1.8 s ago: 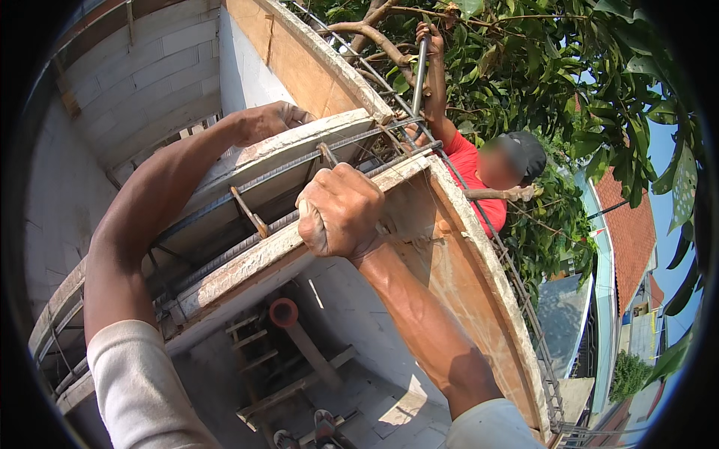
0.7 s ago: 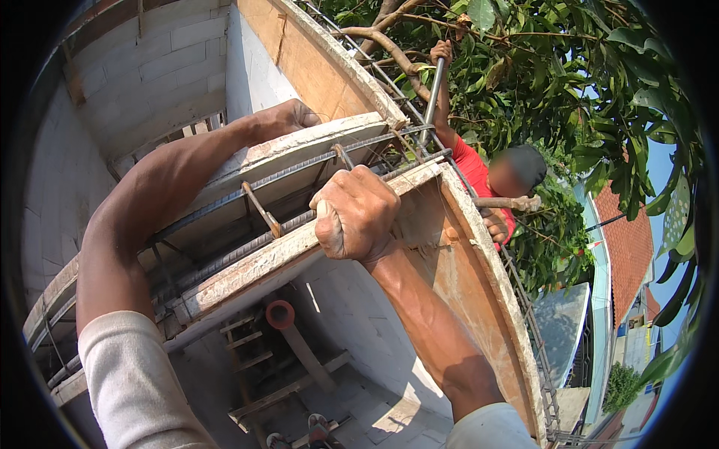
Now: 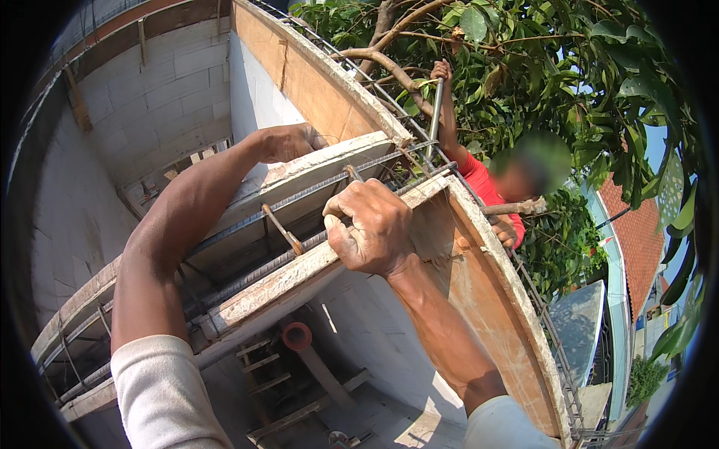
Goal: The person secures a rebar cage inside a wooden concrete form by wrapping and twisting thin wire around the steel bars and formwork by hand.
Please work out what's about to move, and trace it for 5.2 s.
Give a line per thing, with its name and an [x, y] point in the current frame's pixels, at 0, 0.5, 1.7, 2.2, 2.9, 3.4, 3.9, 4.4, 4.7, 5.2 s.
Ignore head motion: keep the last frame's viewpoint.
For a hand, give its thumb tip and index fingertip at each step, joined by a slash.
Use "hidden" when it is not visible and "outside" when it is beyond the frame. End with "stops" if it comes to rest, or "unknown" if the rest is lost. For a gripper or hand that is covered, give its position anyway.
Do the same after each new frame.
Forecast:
right hand: [325, 218]/[336, 213] [357, 154]/[359, 148] [343, 145]/[345, 136] [342, 146]/[346, 138] [328, 151]/[337, 141] [330, 147]/[334, 134] [327, 153]/[325, 137] [339, 139]/[342, 132] [347, 134]/[350, 129] [350, 136]/[350, 130]

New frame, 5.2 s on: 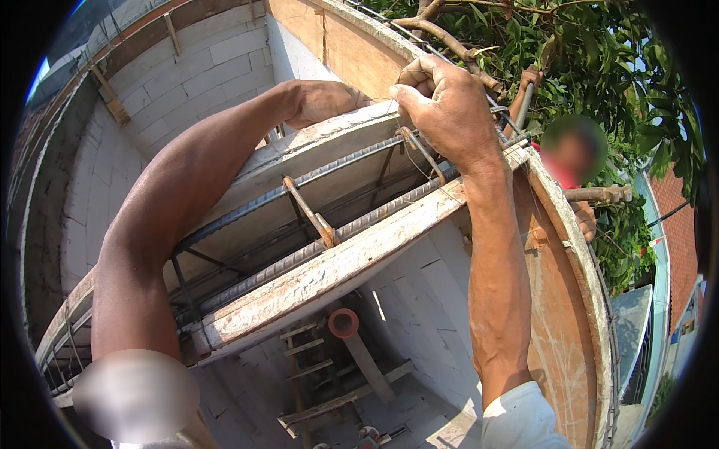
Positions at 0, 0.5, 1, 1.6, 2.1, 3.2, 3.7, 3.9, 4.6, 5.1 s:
left hand: [364, 131]/[379, 135] [367, 131]/[375, 129] [369, 121]/[376, 135] [372, 126]/[383, 133] [368, 128]/[382, 132] [361, 127]/[377, 136] [368, 112]/[387, 121] [370, 119]/[381, 126] [376, 106]/[375, 105] [349, 100]/[370, 102]
right hand: [403, 90]/[402, 84] [402, 90]/[403, 84] [405, 90]/[407, 86] [402, 82]/[404, 80] [407, 77]/[409, 75] [403, 83]/[407, 76] [408, 82]/[408, 77] [403, 78]/[403, 74] [392, 108]/[389, 100] [345, 208]/[373, 197]

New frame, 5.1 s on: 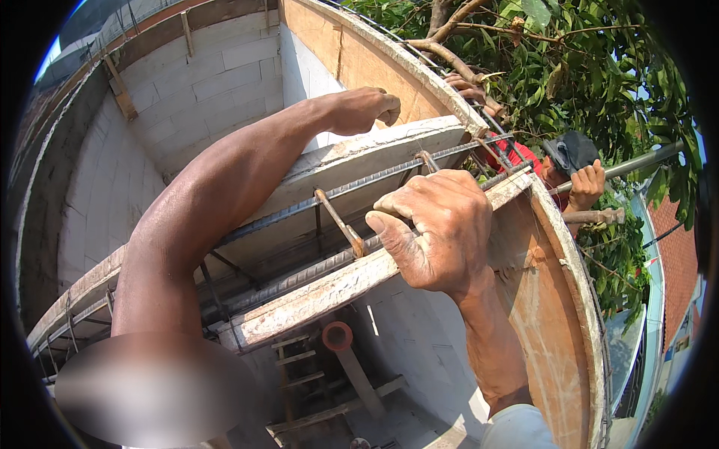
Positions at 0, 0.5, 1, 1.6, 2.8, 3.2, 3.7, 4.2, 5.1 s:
thin tie wire: [395, 116] [381, 120] hidden hidden [411, 117] [407, 116] [399, 113] [389, 98] [416, 122]
left hand: [363, 118]/[382, 122] [380, 100]/[373, 121] [429, 128]/[405, 139] [398, 110]/[383, 121] [398, 112]/[383, 113] [398, 110]/[384, 114] [389, 106]/[385, 112] [387, 93]/[381, 100] [393, 129]/[407, 121]
right hand: [368, 221]/[391, 213] [384, 214]/[394, 214] [383, 210]/[392, 210] [381, 209]/[391, 210] [429, 117]/[429, 116] [417, 130]/[420, 125] [421, 131]/[413, 120] [415, 124]/[400, 110] [439, 117]/[437, 107]

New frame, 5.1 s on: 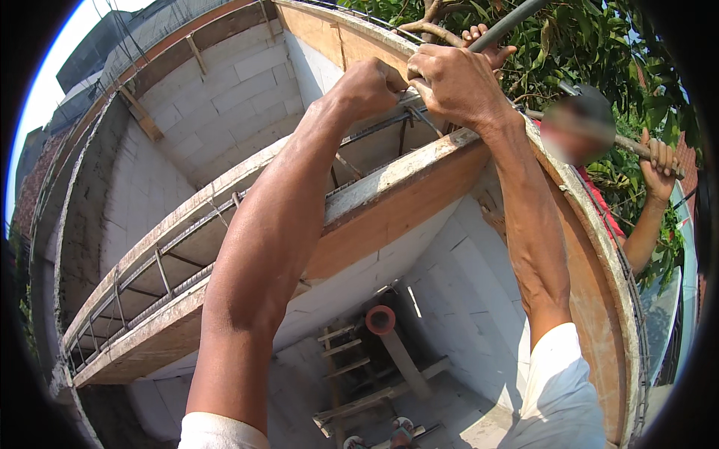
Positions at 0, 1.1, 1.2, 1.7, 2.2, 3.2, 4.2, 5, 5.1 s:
thin tie wire: [407, 88] [391, 86] [393, 84] [419, 88] [417, 93] [419, 100] [408, 77] [418, 71] [422, 84]
left hand: [390, 97]/[402, 90] [393, 104]/[392, 93] [394, 100]/[394, 90] [413, 95]/[401, 88] [410, 84]/[395, 82] [422, 91]/[421, 89] [406, 96]/[392, 73] [410, 90]/[392, 65] [406, 90]/[392, 66]
right hand: [422, 78]/[419, 71] [390, 71]/[385, 69] [384, 64]/[382, 60] [435, 82]/[429, 79] [434, 103]/[427, 98] [436, 105]/[422, 97] [416, 67]/[417, 65] [422, 69]/[428, 63] [437, 80]/[443, 79]

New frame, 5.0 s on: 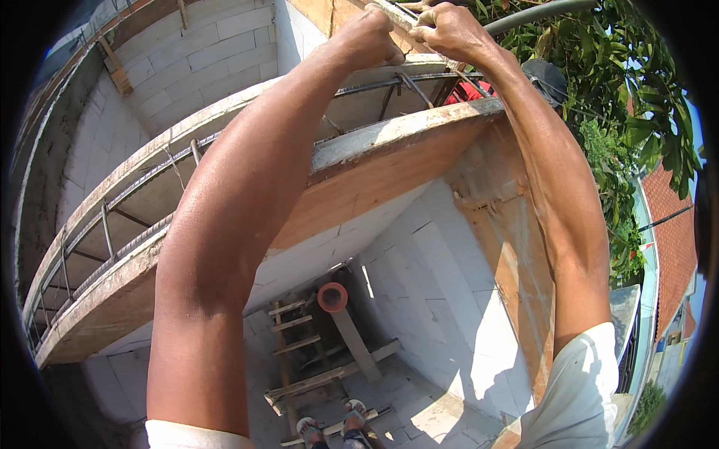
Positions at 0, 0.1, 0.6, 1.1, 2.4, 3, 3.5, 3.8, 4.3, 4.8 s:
thin tie wire: [406, 43] [406, 56] [400, 62] hidden [447, 140] stops
left hand: [393, 60]/[379, 33] [389, 59]/[379, 33] [384, 56]/[379, 29] [398, 172]/[352, 74] [382, 135]/[396, 88] [388, 120]/[396, 103] [374, 129]/[386, 99] [372, 129]/[383, 98] [375, 138]/[388, 108] [391, 128]/[401, 108]
right hand: [411, 40]/[417, 37] [424, 54]/[430, 54] [447, 71]/[446, 70] [439, 69]/[439, 65] [492, 247]/[476, 244] [430, 73]/[431, 67] [433, 75]/[434, 72] [421, 76]/[422, 72] [413, 82]/[417, 80] [418, 97]/[427, 92]

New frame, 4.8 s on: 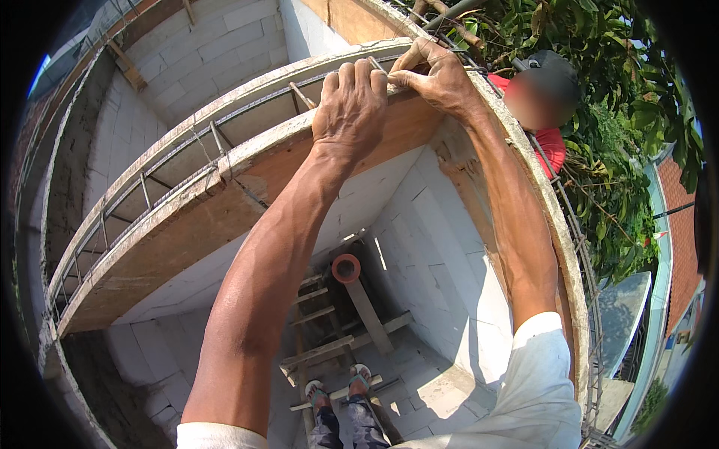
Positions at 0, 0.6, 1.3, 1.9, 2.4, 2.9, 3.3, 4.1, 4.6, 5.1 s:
thin tie wire: [416, 107] [416, 107] [416, 107] [416, 107] [391, 120] [390, 118] [395, 126] stops
left hand: [368, 101]/[374, 85] [374, 97]/[379, 82] [359, 104]/[366, 83] [361, 99]/[358, 81] [359, 108]/[357, 70] [359, 101]/[342, 50] [361, 98]/[354, 49] [370, 102]/[376, 67] stops
right hand: [389, 74]/[398, 70] [390, 74]/[405, 70] [453, 115]/[469, 87] [436, 121]/[443, 102] [412, 158]/[407, 143] [419, 165]/[406, 160] [427, 174]/[412, 168] [441, 186]/[424, 177] [478, 80]/[484, 70] [494, 116]/[493, 99]

